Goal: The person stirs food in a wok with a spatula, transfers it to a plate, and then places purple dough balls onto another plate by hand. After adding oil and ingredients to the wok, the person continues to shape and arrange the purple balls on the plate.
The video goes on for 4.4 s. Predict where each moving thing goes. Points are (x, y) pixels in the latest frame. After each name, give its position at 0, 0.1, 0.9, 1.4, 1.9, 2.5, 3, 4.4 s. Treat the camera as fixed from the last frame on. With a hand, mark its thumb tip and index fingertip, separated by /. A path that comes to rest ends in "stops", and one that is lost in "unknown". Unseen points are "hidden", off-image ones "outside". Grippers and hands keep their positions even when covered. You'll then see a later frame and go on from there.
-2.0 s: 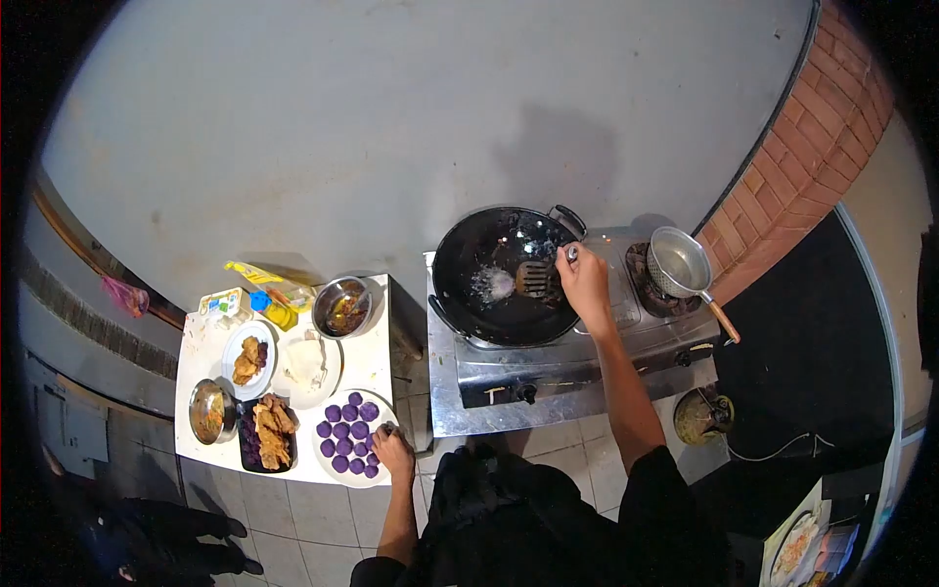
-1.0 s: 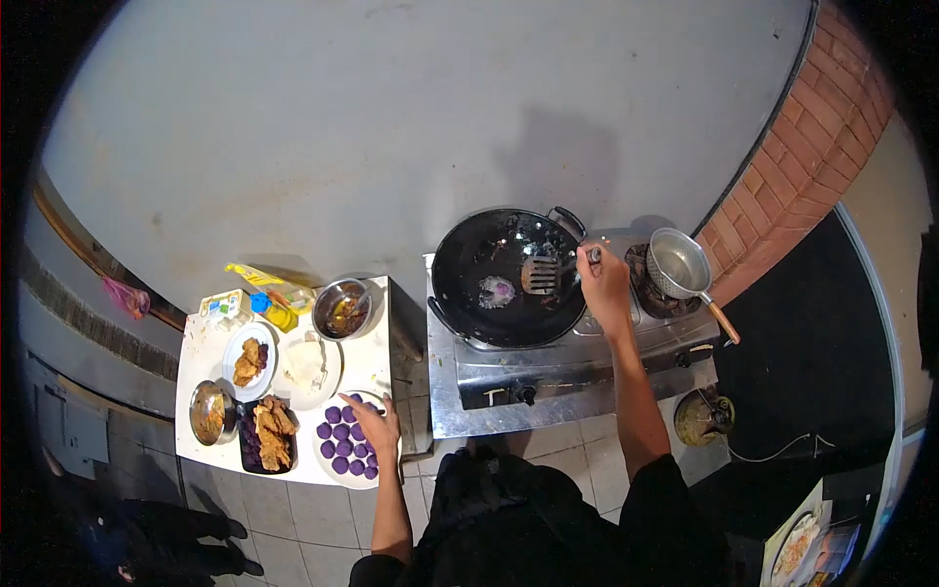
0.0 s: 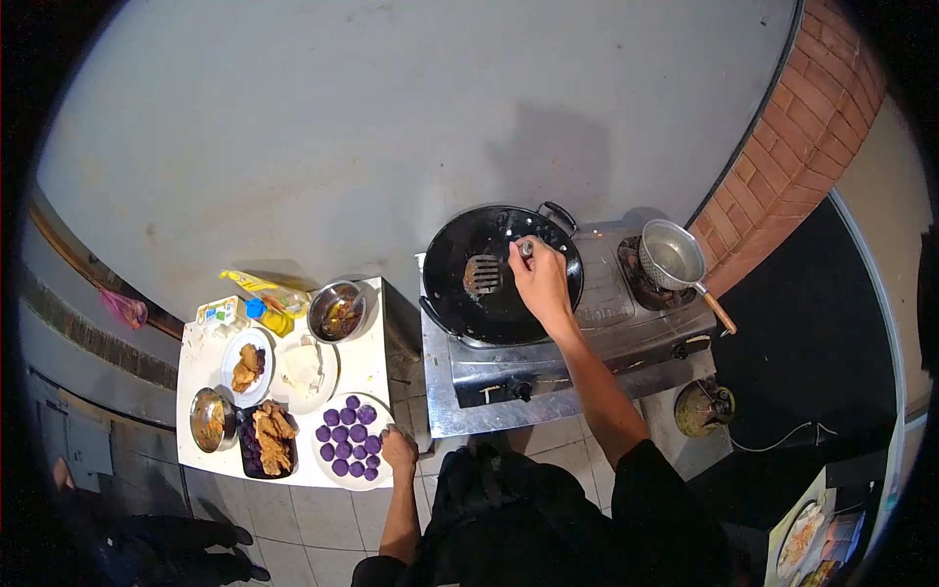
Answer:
slotted metal spatula: (496, 270) (494, 272) (541, 277) (507, 271) (489, 268) (529, 265) (499, 282) (532, 279)
purple dough ball: (492, 285) (492, 285) (491, 285) (470, 283) (462, 279) (471, 282) (464, 285) (496, 277)
left hand: (407, 436)/(394, 430) (406, 436)/(394, 430) (405, 434)/(394, 431) (406, 434)/(395, 431) (410, 431)/(395, 431) (411, 423)/(388, 416) (411, 398)/(391, 384) (412, 375)/(415, 380)
right hand: (513, 247)/(520, 254) (511, 249)/(518, 255) (551, 252)/(560, 262) (518, 243)/(525, 252) (501, 252)/(508, 254) (551, 259)/(557, 257) (521, 282)/(527, 278) (543, 277)/(549, 270)

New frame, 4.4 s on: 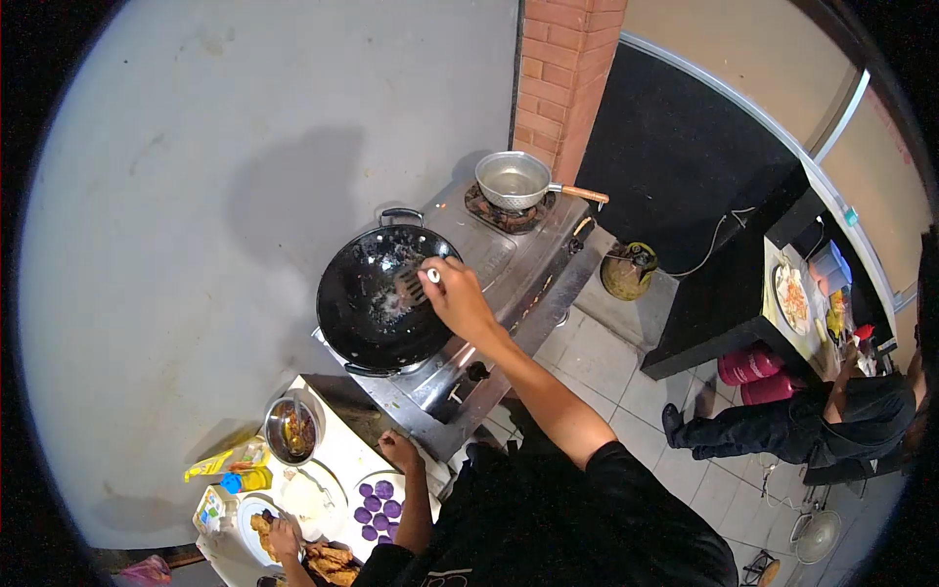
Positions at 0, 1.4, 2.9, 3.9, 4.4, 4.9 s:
slotted metal spatula: (417, 285) (416, 279) (406, 282) (384, 281) (398, 290) (417, 290)
left hand: (387, 430)/(393, 433) (390, 434)/(394, 438) (388, 448)/(389, 449) (392, 454)/(395, 454) stops
right hand: (424, 276)/(425, 267) (414, 257)/(425, 259) (408, 258)/(420, 258) (401, 296)/(389, 287) (426, 314)/(408, 305) (437, 269)/(442, 268)

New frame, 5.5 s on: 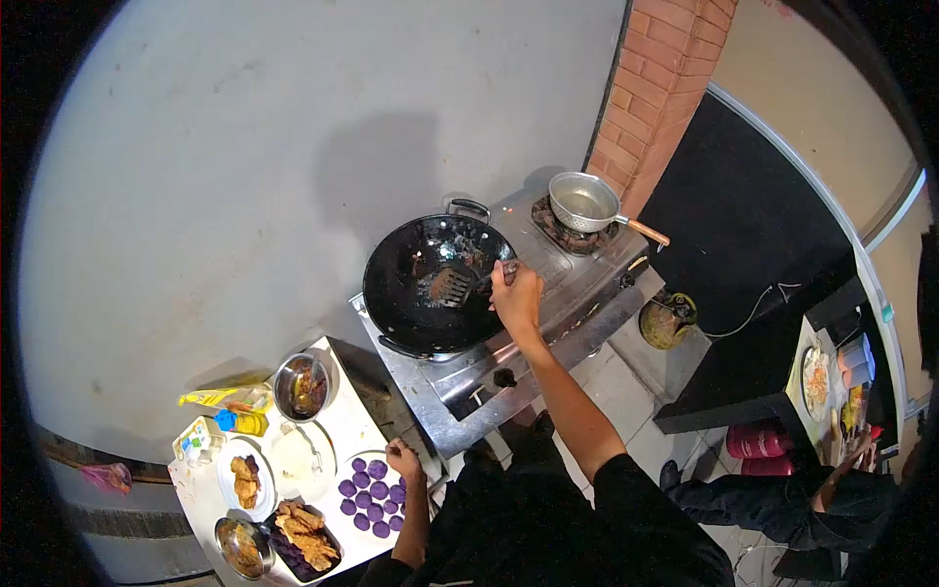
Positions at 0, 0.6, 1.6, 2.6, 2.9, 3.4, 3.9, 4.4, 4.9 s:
slotted metal spatula: (469, 286) (466, 282) (468, 277) (485, 270) (476, 272) (478, 276) (466, 279) (464, 270) (460, 280)
left hand: (397, 439)/(399, 440) (397, 439)/(400, 441) (398, 439)/(400, 440) (402, 423)/(408, 423) (395, 416)/(404, 423) (398, 355)/(406, 370) stops
right hand: (496, 263)/(499, 276) (498, 263)/(499, 282) (498, 263)/(498, 277) (499, 269)/(503, 262) (488, 272)/(493, 263) (487, 263)/(493, 260) (475, 258)/(486, 269) (474, 254)/(480, 254) (465, 254)/(477, 264)

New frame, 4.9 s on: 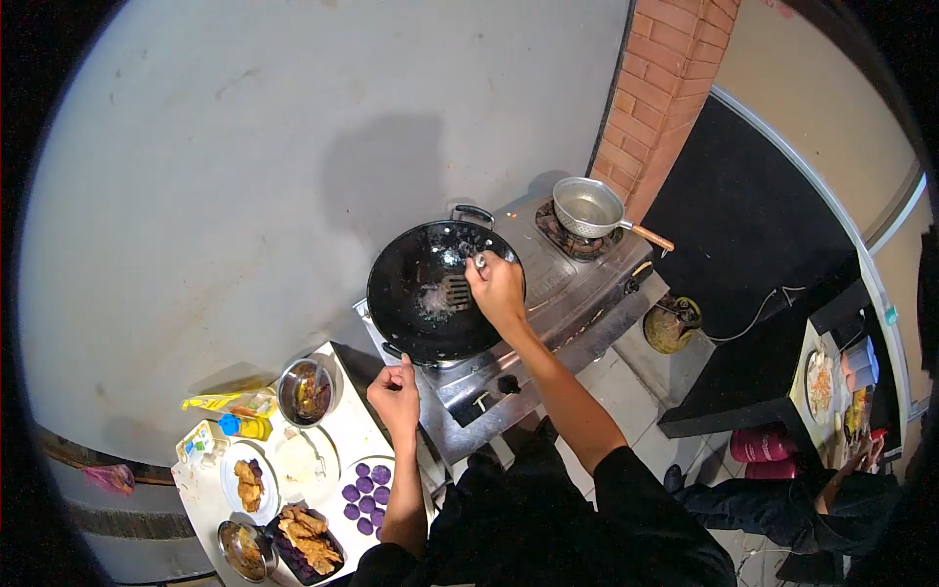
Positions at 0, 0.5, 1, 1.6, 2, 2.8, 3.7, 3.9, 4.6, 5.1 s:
slotted metal spatula: (464, 288) (429, 284) (437, 286) (464, 284) (472, 283) (482, 287) (479, 290) (478, 291) (478, 292) (443, 289)
left hand: (405, 357)/(409, 377) (400, 368)/(410, 389) (510, 424)/(510, 433) (521, 400)/(516, 405) (521, 390)/(514, 404) stops
right hand: (469, 262)/(481, 272) (437, 265)/(443, 266) (456, 266)/(461, 271) (481, 261)/(489, 273) (492, 259)/(500, 273) (502, 259)/(507, 271) (500, 260)/(507, 274) (498, 261)/(504, 275) (485, 264)/(494, 273) (453, 268)/(461, 274)

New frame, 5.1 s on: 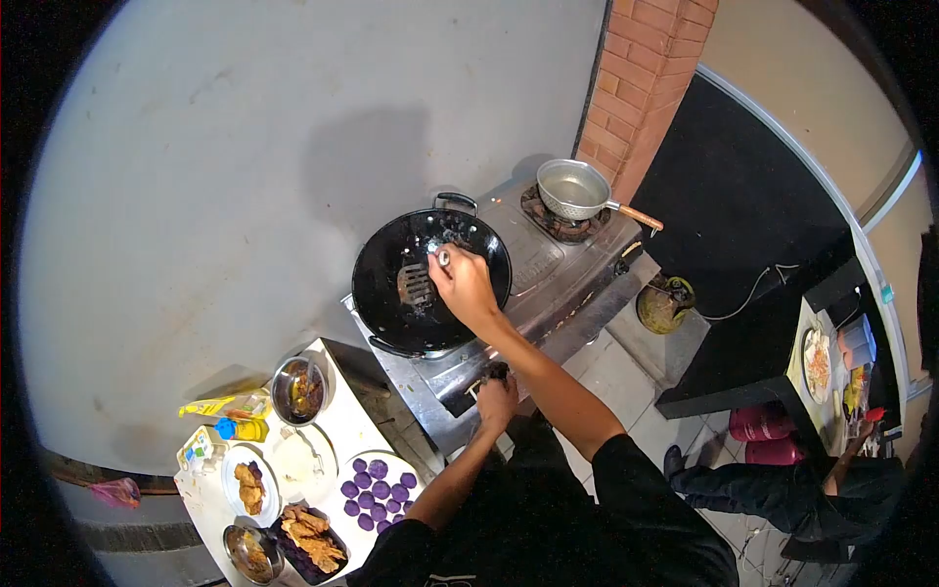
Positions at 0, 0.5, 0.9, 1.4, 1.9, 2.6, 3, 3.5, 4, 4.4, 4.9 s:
slotted metal spatula: (425, 279) (458, 280) (434, 275) (462, 272) (449, 284) (447, 272) (455, 280) (423, 276) (464, 273) (439, 283) (404, 278)
purple dough ball: (425, 290) (420, 291) (402, 291) (419, 293) (410, 291) (420, 290) (418, 290) (398, 288) (419, 290) (401, 294) (403, 293)
right hand: (434, 257)/(443, 263) (465, 252)/(474, 258) (443, 252)/(455, 262) (467, 248)/(476, 254) (462, 249)/(473, 264) (456, 246)/(465, 256) (466, 253)/(475, 264) (437, 249)/(447, 264) (474, 250)/(481, 260) (456, 252)/(464, 264) (413, 258)/(420, 261)

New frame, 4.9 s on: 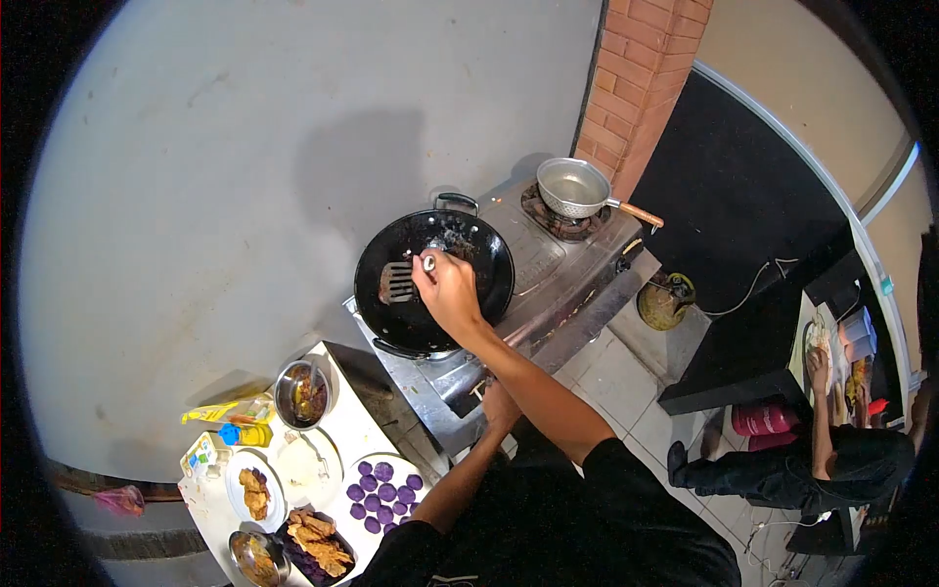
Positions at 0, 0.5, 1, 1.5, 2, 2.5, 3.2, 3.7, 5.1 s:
slotted metal spatula: (408, 279) (430, 269) (471, 261) (441, 280) (424, 285) (402, 306) (430, 304) (441, 291) (459, 292)
right hand: (417, 259)/(424, 262) (441, 253)/(449, 257) (482, 245)/(487, 245) (459, 256)/(465, 263) (431, 284)/(437, 276) (410, 330)/(413, 315) (438, 338)/(436, 320) (467, 281)/(470, 284) (488, 271)/(495, 282)

